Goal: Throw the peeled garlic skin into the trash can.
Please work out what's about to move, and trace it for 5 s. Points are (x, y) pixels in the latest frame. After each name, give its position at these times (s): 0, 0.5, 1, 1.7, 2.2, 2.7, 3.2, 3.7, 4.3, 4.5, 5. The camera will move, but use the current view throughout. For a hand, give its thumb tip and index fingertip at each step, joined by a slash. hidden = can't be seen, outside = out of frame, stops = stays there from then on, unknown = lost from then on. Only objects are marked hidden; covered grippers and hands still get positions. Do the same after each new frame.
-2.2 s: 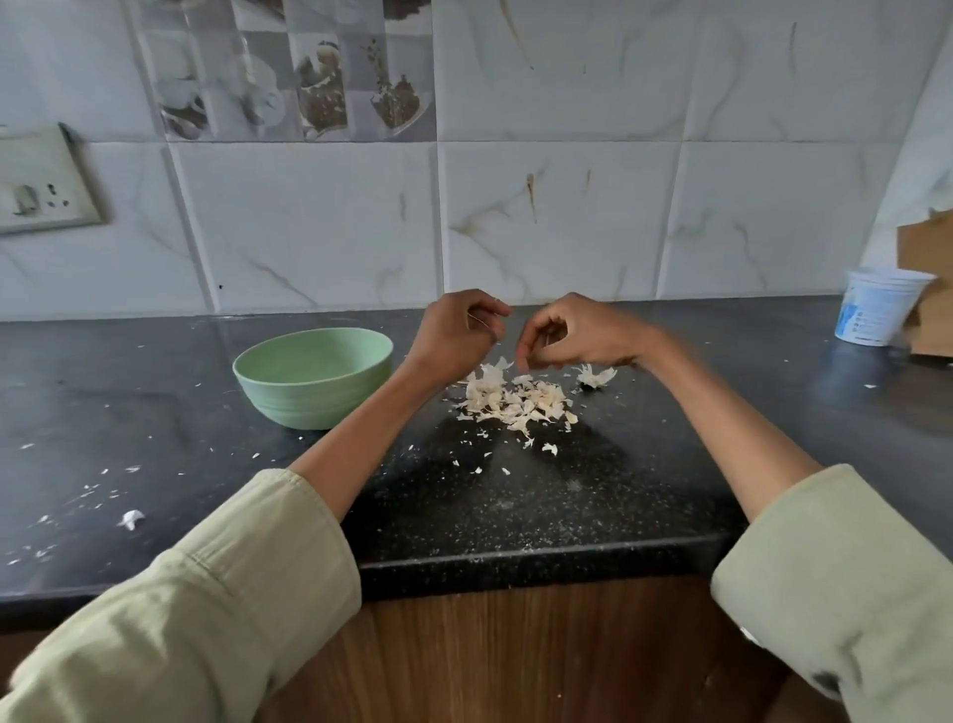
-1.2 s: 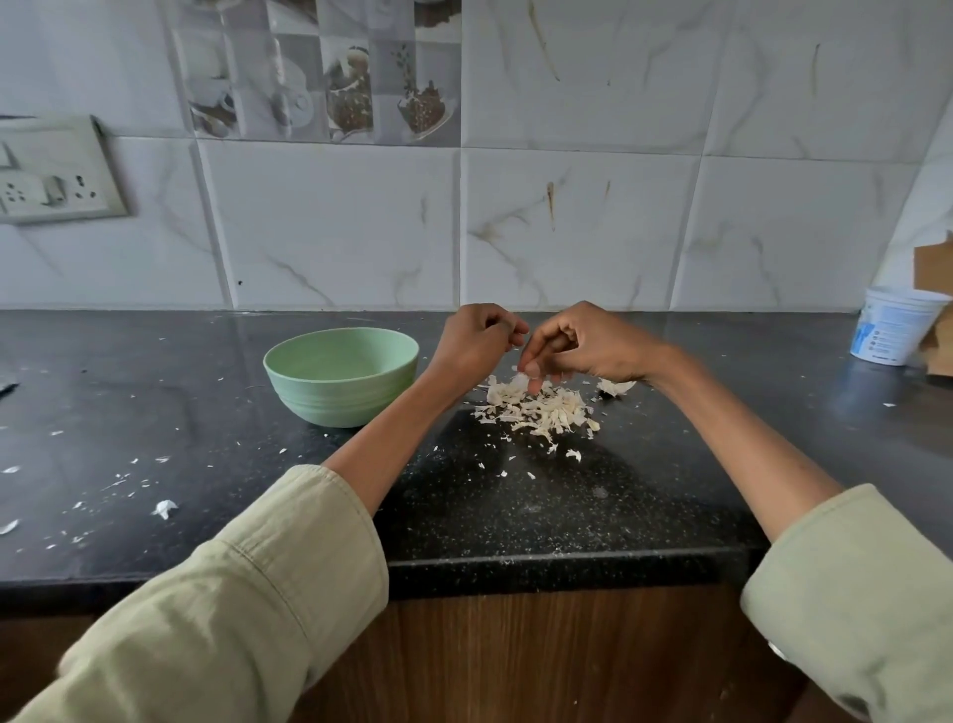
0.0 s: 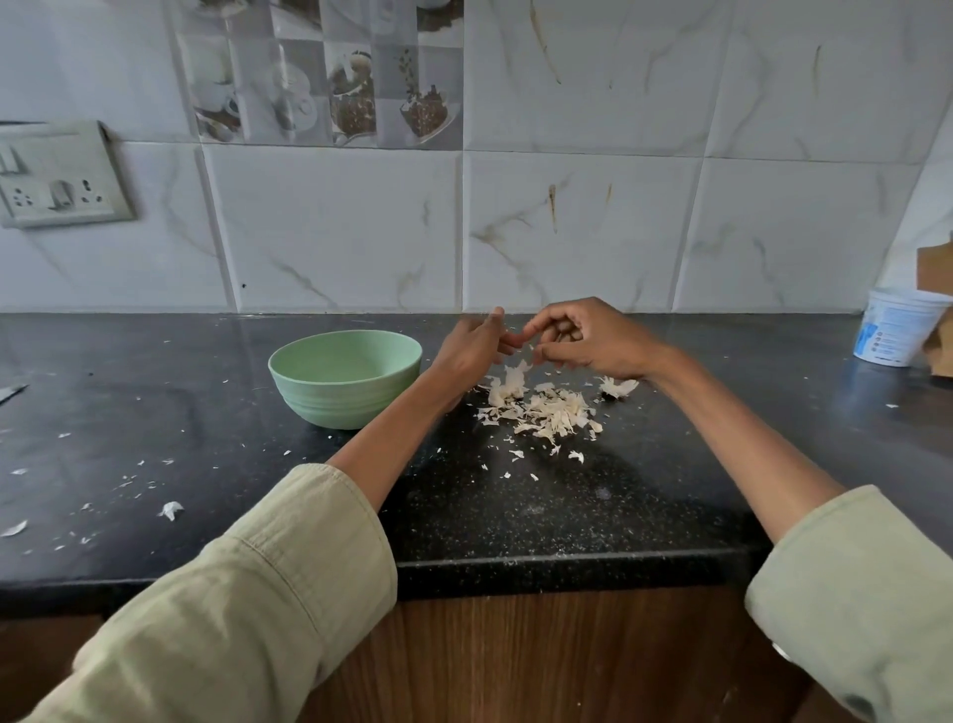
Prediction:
left hand: (496, 307)/(518, 348) (520, 349)/(524, 362) (517, 346)/(523, 356) (534, 329)/(526, 333) (532, 312)/(527, 312) (533, 309)/(528, 315) (536, 319)/(531, 325) (525, 316)/(528, 329) (529, 331)/(526, 336) stops
right hand: (538, 358)/(528, 340) (555, 370)/(559, 362) (563, 390)/(564, 382) (543, 320)/(546, 313) (542, 310)/(544, 308) (537, 319)/(543, 313) (537, 327)/(546, 315) (537, 322)/(543, 314) (536, 335)/(539, 328) stops

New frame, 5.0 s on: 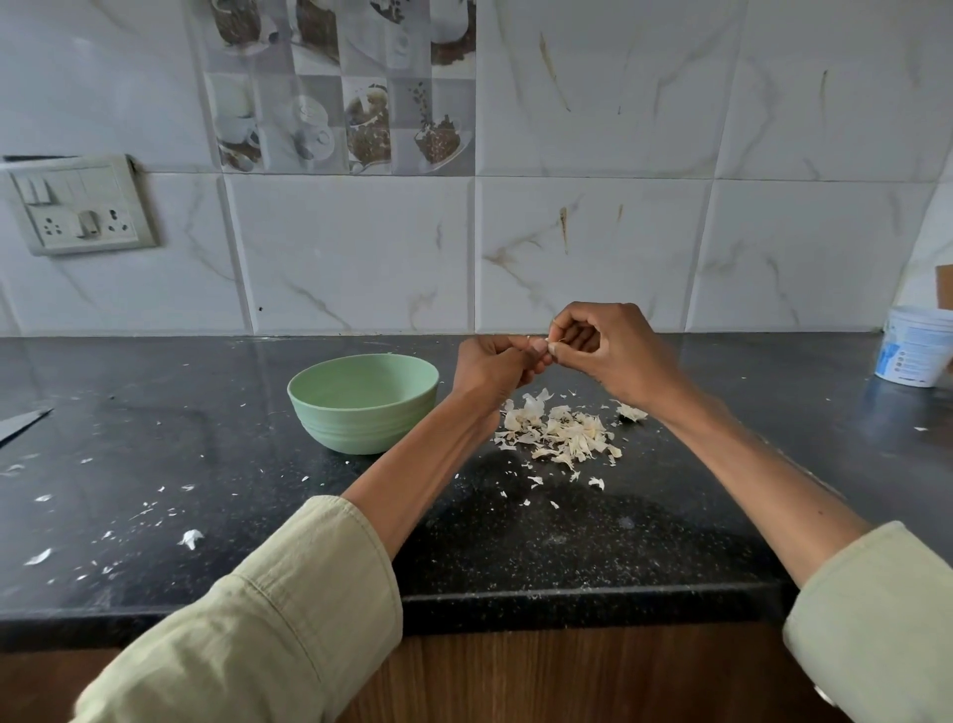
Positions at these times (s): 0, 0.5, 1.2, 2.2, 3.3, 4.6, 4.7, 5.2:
small garlic clove: (543, 346) (545, 328) (548, 333) (548, 327) (562, 327) stops
left hand: (541, 348)/(545, 357) (539, 327)/(542, 335) (547, 327)/(548, 340) (536, 325)/(537, 330) (553, 335)/(549, 328) stops
right hand: (553, 352)/(555, 348) (557, 328)/(562, 320) (551, 343)/(557, 337) (555, 328)/(555, 332) (570, 329)/(569, 332) (560, 346)/(561, 341) (560, 344)/(562, 342) (563, 338)/(567, 339)

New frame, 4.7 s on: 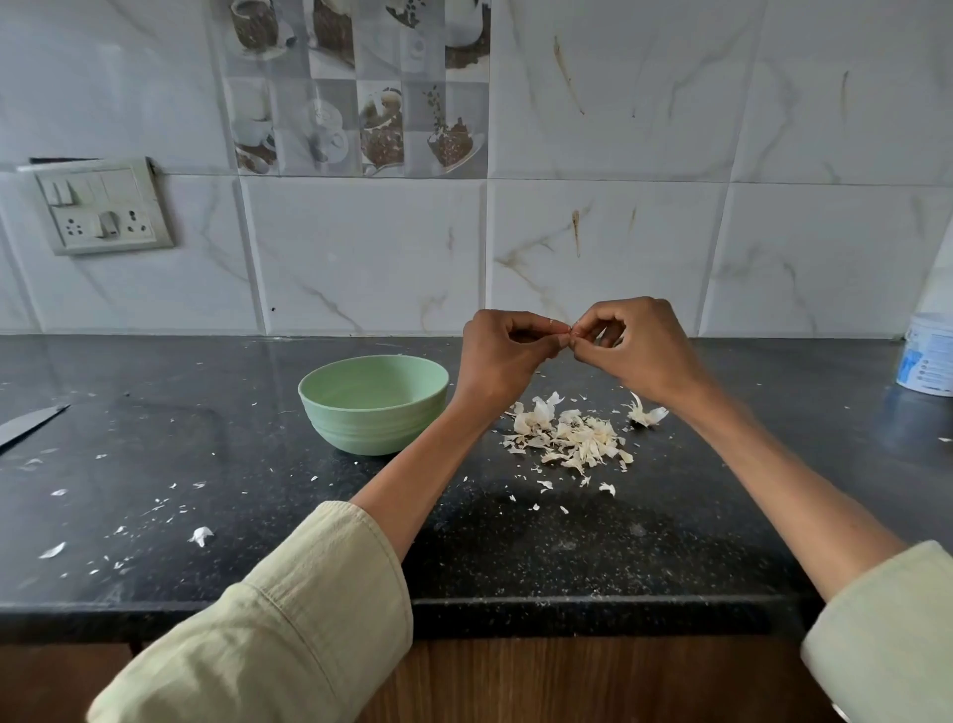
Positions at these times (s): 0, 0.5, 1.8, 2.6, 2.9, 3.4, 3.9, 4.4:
left hand: (564, 340)/(559, 334) (568, 341)/(565, 332) (572, 332)/(567, 324) (463, 304)/(462, 326) (416, 336)/(416, 350) (544, 362)/(549, 373) (516, 374)/(520, 391) (522, 382)/(533, 400)
right hand: (571, 348)/(573, 345) (574, 342)/(578, 343) (571, 329)/(582, 335) (575, 341)/(581, 352) (570, 373)/(576, 384) (574, 404)/(572, 406) (553, 420)/(545, 410) (553, 402)/(552, 399)

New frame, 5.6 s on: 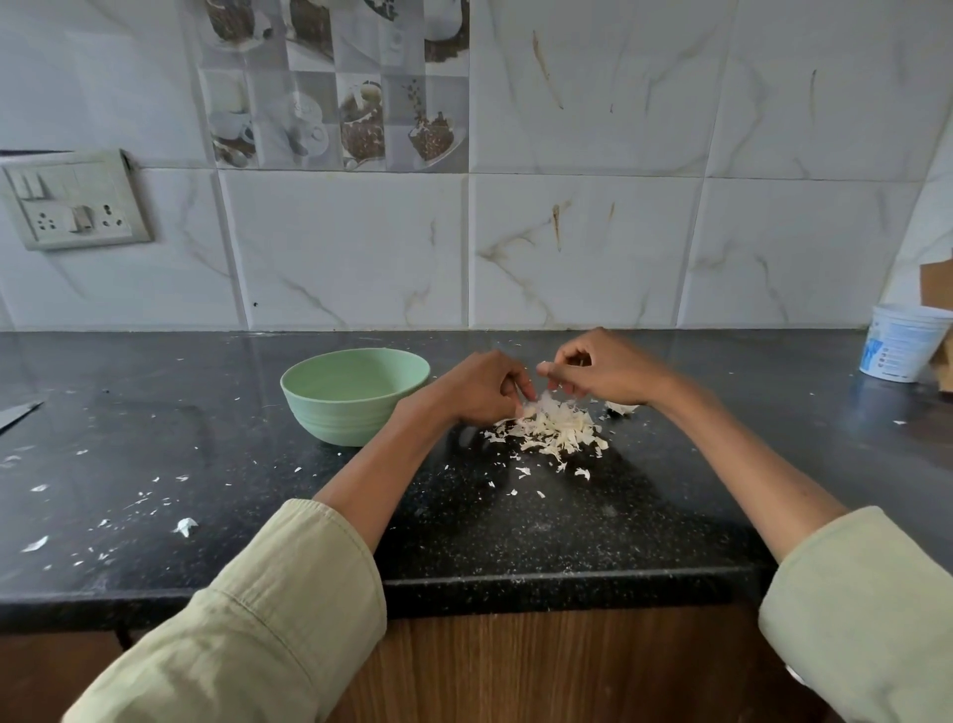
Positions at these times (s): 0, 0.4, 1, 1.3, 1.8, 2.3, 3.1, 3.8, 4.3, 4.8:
garlic clove with thin stem: hidden hidden hidden hidden hidden hidden (539, 320) (536, 316) (540, 319) (514, 305)
left hand: (506, 407)/(528, 399) (529, 369)/(530, 348) (516, 358)/(528, 346) (507, 372)/(509, 380) (526, 348)/(533, 376) (524, 348)/(526, 358) (538, 332)/(530, 317) (532, 328)/(528, 322) (538, 329)/(534, 323) (515, 314)/(517, 303)
right hand: (535, 367)/(551, 389) (536, 370)/(536, 359) (561, 349)/(560, 344) (562, 405)/(564, 398) (568, 390)/(573, 385) (563, 392)/(567, 388) (544, 325)/(553, 319) (540, 316)/(547, 313) (542, 319)/(549, 324) (547, 316)/(548, 340)

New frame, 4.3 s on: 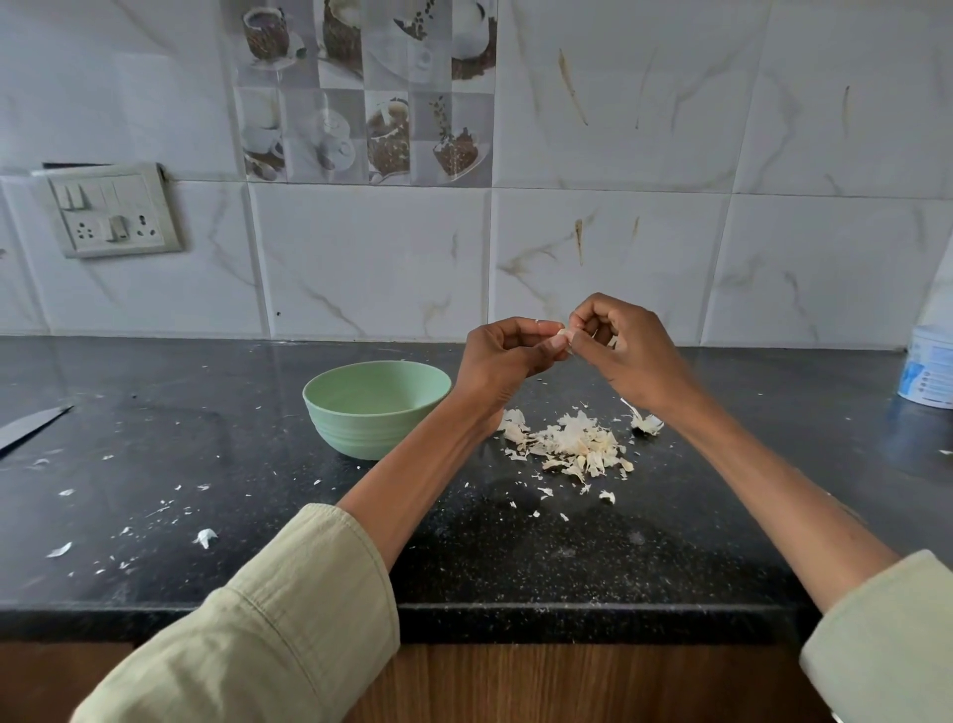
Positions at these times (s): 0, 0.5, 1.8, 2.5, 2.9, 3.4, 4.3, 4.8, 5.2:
garlic clove with thin stem: (564, 335) (537, 320) (558, 338) (558, 339) (560, 339) (566, 330) (555, 330) (562, 337) (569, 336)
left hand: (562, 345)/(558, 339) (539, 330)/(540, 319) (553, 344)/(548, 341) (557, 342)/(546, 341) (546, 347)/(545, 347) (544, 344)/(553, 356) (551, 333)/(549, 337) (556, 343)/(558, 347) (562, 344)/(566, 344)

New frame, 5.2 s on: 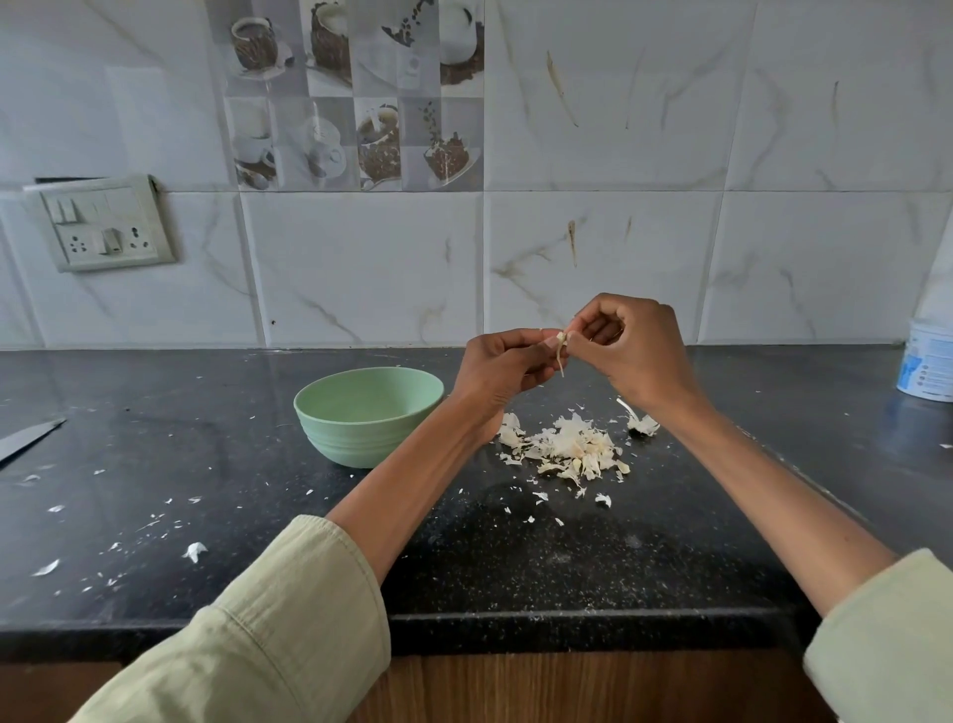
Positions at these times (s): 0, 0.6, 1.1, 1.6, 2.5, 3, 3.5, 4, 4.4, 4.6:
left hand: (554, 346)/(559, 346) (538, 331)/(546, 333) (542, 333)/(550, 348) (534, 326)/(540, 354) (552, 352)/(556, 363) (545, 323)/(557, 341) (549, 334)/(547, 332) (547, 340)/(554, 328) stops
right hand: (566, 340)/(572, 340) (569, 320)/(577, 344) (545, 339)/(557, 334) (550, 346)/(559, 338) (565, 328)/(569, 315) (569, 328)/(568, 316) (565, 331)/(565, 319) (557, 342)/(566, 334) (559, 348)/(566, 340) (559, 348)/(566, 343)

